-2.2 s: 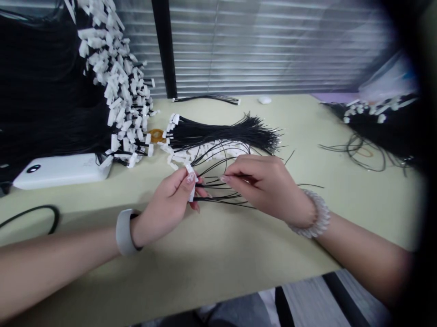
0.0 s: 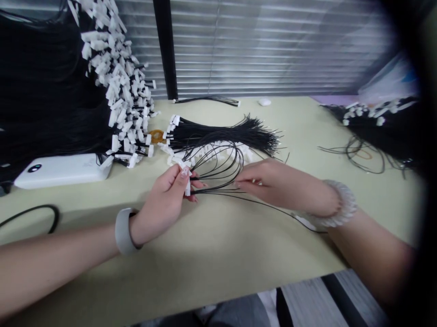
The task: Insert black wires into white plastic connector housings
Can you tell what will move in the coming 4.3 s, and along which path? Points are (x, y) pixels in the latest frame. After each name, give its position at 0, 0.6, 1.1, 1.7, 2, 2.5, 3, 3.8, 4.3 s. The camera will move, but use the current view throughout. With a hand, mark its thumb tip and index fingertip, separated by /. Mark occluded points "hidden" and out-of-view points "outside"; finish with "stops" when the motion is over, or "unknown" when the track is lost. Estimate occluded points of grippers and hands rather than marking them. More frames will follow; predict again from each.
black wire harness with white connectors: (217, 176) (208, 178) (207, 180) (208, 179) (215, 178) (216, 176) (219, 178) (212, 184) (213, 186)
left hand: (191, 170)/(196, 175) (193, 172)/(198, 178) (192, 172)/(198, 178) (192, 171)/(197, 179) (192, 171)/(197, 179) (193, 171)/(198, 178) (195, 173)/(199, 182) (203, 182)/(203, 196) (205, 186)/(206, 198)
right hand: (237, 186)/(237, 194) (218, 193)/(214, 193) (217, 198)/(220, 202) (216, 194)/(218, 197) (245, 167)/(244, 171) (283, 132)/(279, 151) unknown

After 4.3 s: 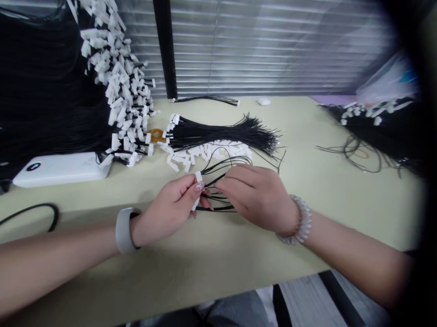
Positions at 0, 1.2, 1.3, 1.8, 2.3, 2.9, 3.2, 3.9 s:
black wire harness with white connectors: (213, 184) (216, 172) (216, 172) (217, 172) (217, 174) (214, 181) (213, 182) (216, 185)
left hand: (205, 184)/(205, 197) (186, 167)/(191, 172) (186, 167)/(191, 171) (187, 167)/(193, 173) (188, 168)/(194, 176) (197, 173)/(201, 185) (198, 175)/(202, 187) (200, 176)/(204, 190)
right hand: (224, 188)/(221, 192) (245, 180)/(245, 183) (245, 179)/(245, 184) (282, 125)/(281, 106) (316, 106)/(317, 99) (226, 186)/(225, 184) (225, 183)/(225, 188) (227, 176)/(229, 180)

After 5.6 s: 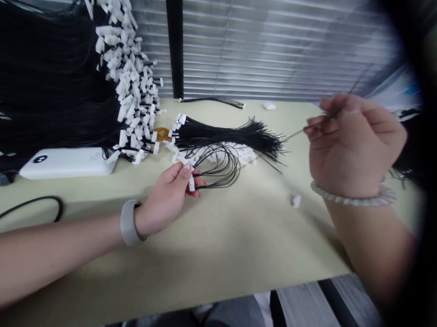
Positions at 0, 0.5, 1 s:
black wire harness with white connectors: (218, 170) (218, 181) (219, 184)
left hand: (192, 165)/(199, 173) (204, 174)/(206, 185) (206, 178)/(207, 190)
right hand: (342, 110)/(337, 99) (232, 180)/(229, 183) (231, 183)/(230, 189)

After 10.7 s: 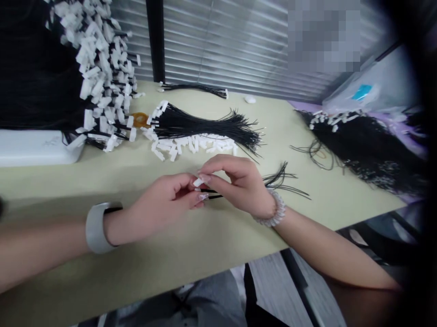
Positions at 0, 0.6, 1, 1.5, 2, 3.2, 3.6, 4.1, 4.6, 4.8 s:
black wire harness with white connectors: (218, 192) (215, 191) (212, 194) (206, 199) (216, 193) (235, 195) (236, 193) (222, 196) (219, 195) (218, 196)
small white connector housing: (199, 182) (203, 169) (208, 169) (202, 171) (197, 174) (191, 166) (192, 164) (189, 161) stops
right hand: (208, 179)/(199, 177) (213, 174)/(198, 170) (213, 173)/(199, 162) (209, 191)/(203, 184) (214, 180)/(209, 185) (290, 117)/(286, 107) (329, 108)/(292, 97) (222, 170)/(220, 176) (222, 172)/(223, 181) (220, 179)/(218, 184)

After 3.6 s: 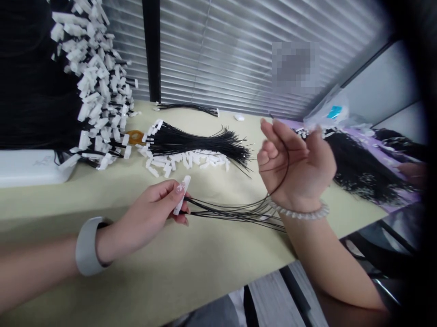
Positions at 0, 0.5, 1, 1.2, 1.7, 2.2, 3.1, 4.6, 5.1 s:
black wire harness with white connectors: (229, 212) (216, 215) (213, 214) (212, 214) (214, 229) (214, 222) (198, 205) (224, 208) (217, 214)
small white connector housing: (186, 183) (183, 180) (183, 181) (182, 182) (191, 197) (184, 188) (181, 181) (183, 181) (186, 185)
left hand: (185, 187)/(188, 200) (181, 184)/(184, 197) (182, 185)/(184, 197) (184, 186)/(184, 200) (193, 203)/(189, 217) (189, 196)/(189, 209) (186, 186)/(184, 201) (187, 189)/(186, 200) (190, 193)/(189, 205)
right hand: (304, 134)/(273, 123) (215, 188)/(213, 194) (215, 190)/(216, 199) (214, 197)/(211, 202) (211, 194)/(204, 195) (214, 190)/(211, 186) (208, 196)/(210, 201) (304, 133)/(299, 123) (213, 185)/(220, 194)

